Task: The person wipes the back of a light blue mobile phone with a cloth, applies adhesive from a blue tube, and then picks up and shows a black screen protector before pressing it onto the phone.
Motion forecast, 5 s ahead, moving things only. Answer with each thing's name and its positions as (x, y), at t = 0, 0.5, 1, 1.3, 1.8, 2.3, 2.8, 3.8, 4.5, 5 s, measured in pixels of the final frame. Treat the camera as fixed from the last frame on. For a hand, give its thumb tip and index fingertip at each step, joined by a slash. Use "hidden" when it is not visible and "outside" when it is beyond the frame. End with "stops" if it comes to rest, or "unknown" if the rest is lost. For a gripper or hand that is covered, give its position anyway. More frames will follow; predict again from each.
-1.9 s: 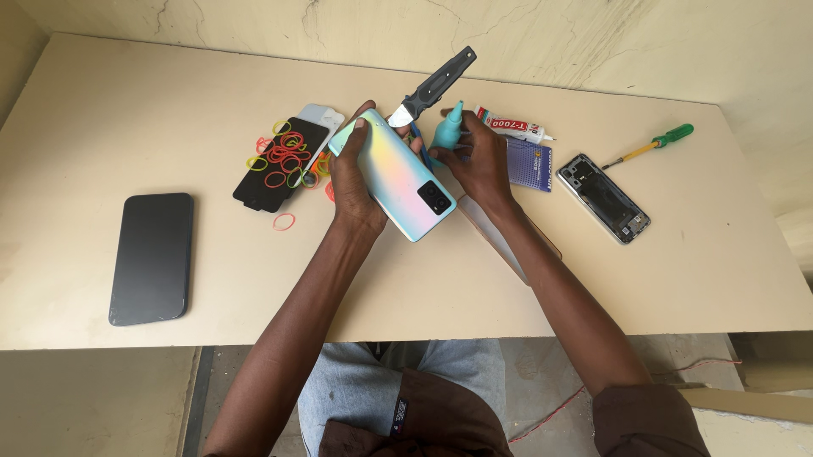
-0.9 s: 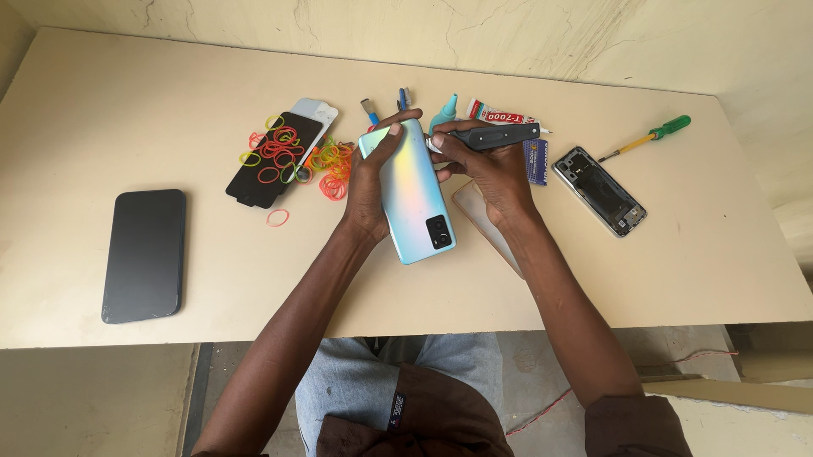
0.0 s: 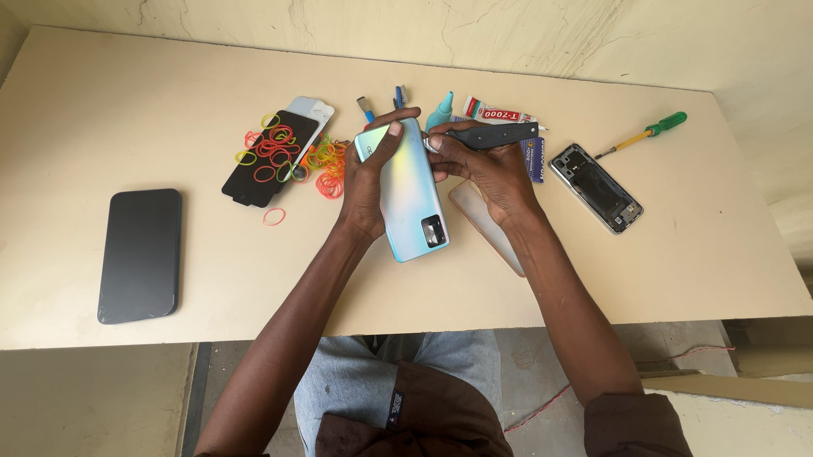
black-handled pry knife: (484, 136) (483, 137) (478, 144) (487, 137) (505, 131) (513, 134) (514, 136) (505, 157) (514, 138) (516, 128)
left hand: (400, 122)/(418, 112) (396, 121)/(417, 111) (387, 116)/(409, 105) (385, 117)/(408, 101) (401, 132)/(424, 110) (413, 142)/(433, 123) (421, 149)/(436, 131) (440, 158)/(436, 138) (446, 170)/(438, 141) (446, 172)/(443, 142)
right hand: (437, 142)/(434, 133) (437, 145)/(435, 136) (437, 155)/(436, 147) (443, 140)/(445, 132) (462, 132)/(462, 121) (461, 138)/(463, 122) (459, 140)/(467, 123) (454, 141)/(458, 133) (457, 141)/(457, 132) (463, 140)/(463, 129)

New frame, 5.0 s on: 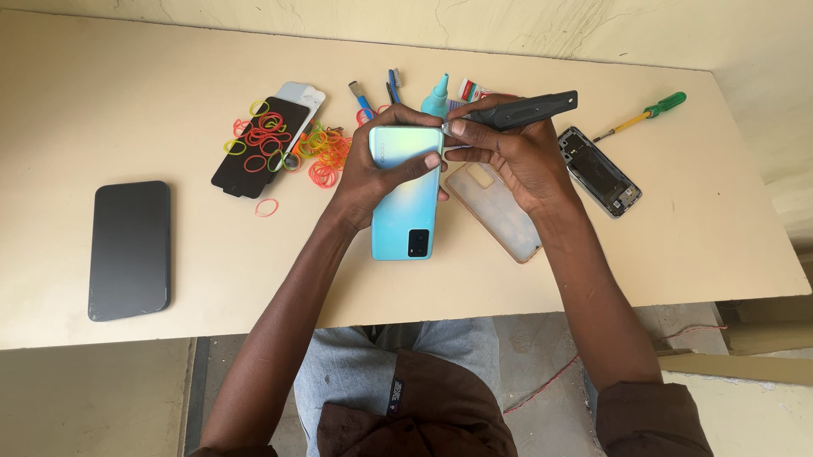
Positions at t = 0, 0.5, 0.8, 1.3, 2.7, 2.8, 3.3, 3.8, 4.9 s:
light blue iridescent phone: (405, 194) (365, 162) (302, 152) (345, 214) (272, 143) (269, 146) (286, 150) (364, 179) (364, 188)
black-handled pry knife: (513, 113) (432, 193) (445, 202) stops
black SuperX screen protector: (260, 146) (260, 146) (260, 146) (260, 146) (335, 101) (346, 113) (470, 56) (491, 41) (470, 83)
black screen protector with yellow shield logo: hidden hidden hidden hidden hidden (331, 166) (331, 119) stops
left hand: (441, 160)/(437, 129) (347, 106)/(360, 73) (257, 93)/(259, 60) (340, 159)/(376, 134) (292, 60)/(320, 75) (290, 65)/(313, 81) (308, 78)/(310, 38) (413, 136)/(415, 114) (418, 150)/(411, 121)
right hand: (457, 127)/(457, 115) (422, 230)/(436, 213) (429, 192)/(441, 177) (341, 184)/(342, 146) (345, 152)/(353, 118) (361, 157)/(366, 141) (417, 122)/(412, 108) (435, 109)/(440, 99) (422, 131)/(430, 111)

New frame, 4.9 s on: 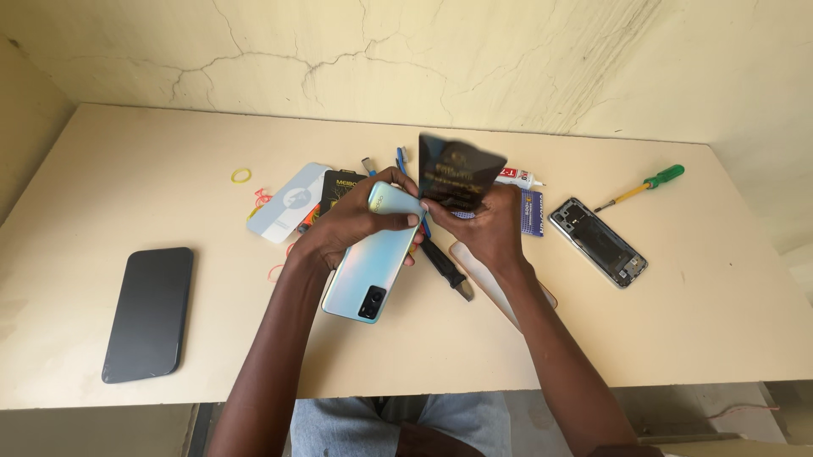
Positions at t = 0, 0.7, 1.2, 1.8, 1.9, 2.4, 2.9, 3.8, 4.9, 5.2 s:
light blue iridescent phone: (373, 254) (376, 254) (372, 258) (375, 261) (373, 261) (375, 266) (374, 271) (380, 275) (383, 220) (377, 208)
black SuperX screen protector: (457, 173) (448, 197) (432, 228) (429, 154) (434, 143) (436, 206) (428, 224) (437, 190) (492, 151) (486, 157)
left hand: (420, 220)/(415, 196) (421, 239)/(412, 203) (421, 246)/(408, 204) (420, 246)/(412, 206) (421, 247)/(414, 206) (422, 249)/(415, 209) (423, 254)/(414, 213) (425, 263)/(424, 212) (400, 179)/(404, 157) (382, 167)/(384, 141)
right hand: (426, 203)/(432, 186) (426, 203)/(429, 188) (422, 216)/(420, 197) (422, 206)/(423, 197) (422, 208)/(423, 197) (424, 214)/(421, 200) (421, 218)/(419, 199) (423, 216)/(426, 204) (428, 202)/(434, 198) (420, 213)/(429, 217)

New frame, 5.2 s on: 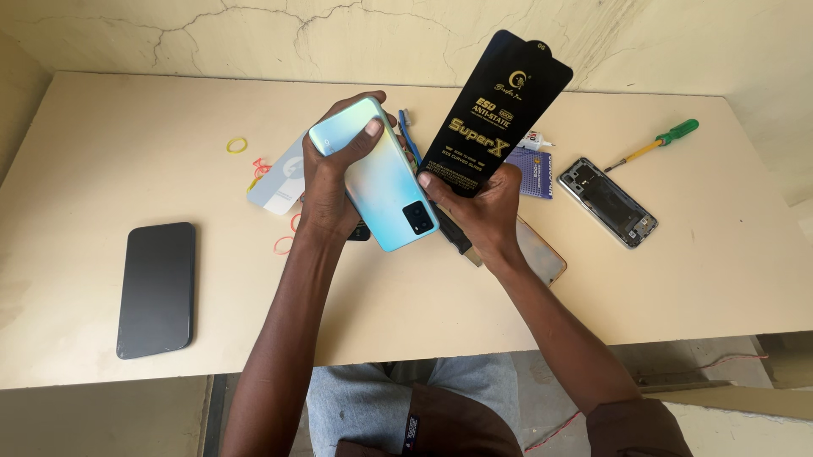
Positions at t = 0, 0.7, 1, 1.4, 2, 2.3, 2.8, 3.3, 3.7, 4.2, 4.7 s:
light blue iridescent phone: (377, 174) (378, 175) (367, 176) (365, 177) (352, 167) (384, 173) (409, 193) (395, 200) (389, 199) (385, 198) (384, 194)
black SuperX screen protector: (497, 114) (484, 132) (465, 153) (462, 150) (448, 130) (477, 111) (516, 99) (491, 109) (461, 99) (440, 97) (430, 110)
left hand: (383, 129)/(384, 101) (395, 132)/(387, 104) (384, 129)/(377, 105) (380, 128)/(374, 111) (346, 138)/(344, 111) (395, 135)/(391, 117) (429, 156)/(422, 136) (420, 156)/(427, 125) (413, 160)/(415, 126) (400, 148)/(409, 123) (394, 147)/(395, 117)
right hand: (423, 179)/(432, 184) (419, 180)/(423, 167) (412, 197)/(426, 180) (411, 210)/(426, 188) (414, 199)/(418, 190) (428, 180)/(429, 169) (442, 158)/(448, 151) (430, 171)/(437, 160) (422, 174)/(436, 142) (428, 144)/(435, 152) (488, 114)/(478, 120)

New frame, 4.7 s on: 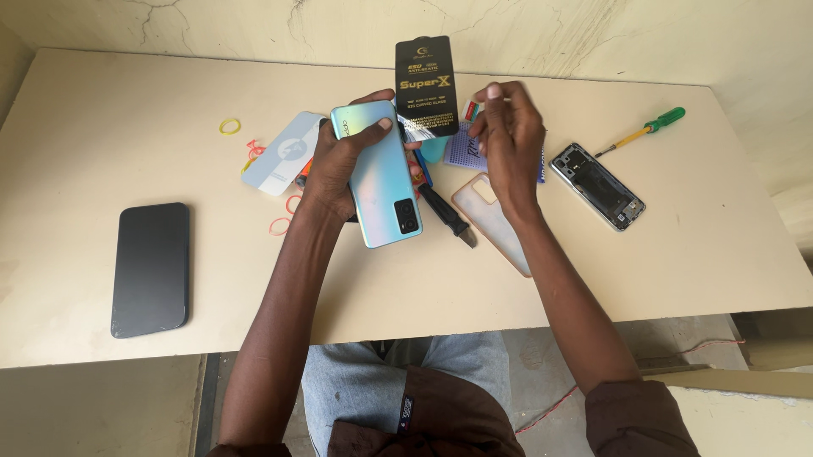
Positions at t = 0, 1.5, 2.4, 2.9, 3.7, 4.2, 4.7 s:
light blue iridescent phone: (379, 174) (384, 172) (381, 162) (389, 163) (392, 171) (408, 182) (396, 178)
teal squeeze bottle: (434, 146) (446, 112) (434, 126) (427, 128) stops
black SuperX screen protector: (426, 88) (391, 82) (388, 57) (411, 55) (442, 65) (468, 63) (464, 75)
left hand: (390, 125)/(389, 94) (376, 124)/(369, 102) (371, 111)/(363, 81) (388, 112)/(384, 79) (401, 120)/(399, 92) (420, 130)/(423, 105) (399, 116)/(413, 102)
right hand: (483, 92)/(474, 99) (475, 122)/(435, 92) (418, 148)/(430, 116) (410, 109)/(415, 100) (417, 138)/(417, 114) (426, 129)/(432, 119) (421, 150)/(437, 144)

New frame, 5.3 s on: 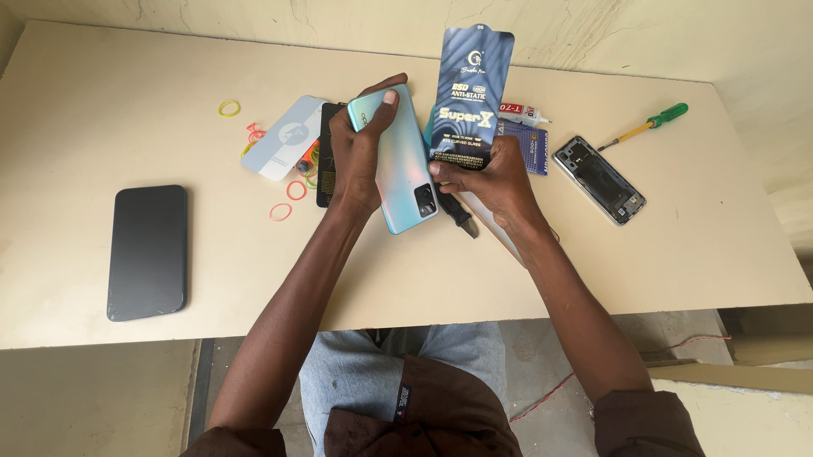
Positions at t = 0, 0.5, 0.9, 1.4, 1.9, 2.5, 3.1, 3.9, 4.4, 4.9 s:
light blue iridescent phone: (395, 160) (394, 157) (389, 156) (378, 148) (370, 140) (366, 136) (367, 133) (298, 103) (248, 96) (299, 98)
black SuperX screen protector: (470, 99) (472, 121) (467, 130) (476, 129) (493, 123) (491, 134) (489, 142) (430, 179) (447, 187) (447, 187)
left hand: (395, 96)/(403, 84) (386, 93)/(397, 83) (377, 88)/(387, 77) (358, 84)/(364, 71) (340, 86)/(340, 68) (322, 94)/(321, 63) (323, 96)/(331, 61) (251, 81)/(251, 45) (203, 74)/(193, 60) (284, 75)/(295, 25)
right hand: (432, 169)/(440, 157) (438, 188)/(442, 173) (439, 194)/(445, 180) (437, 188)/(442, 176) (442, 172)/(449, 163) (435, 165)/(441, 160) (429, 175)/(432, 170) (419, 240)/(430, 195) (334, 195)/(312, 169) (320, 166)/(317, 158)

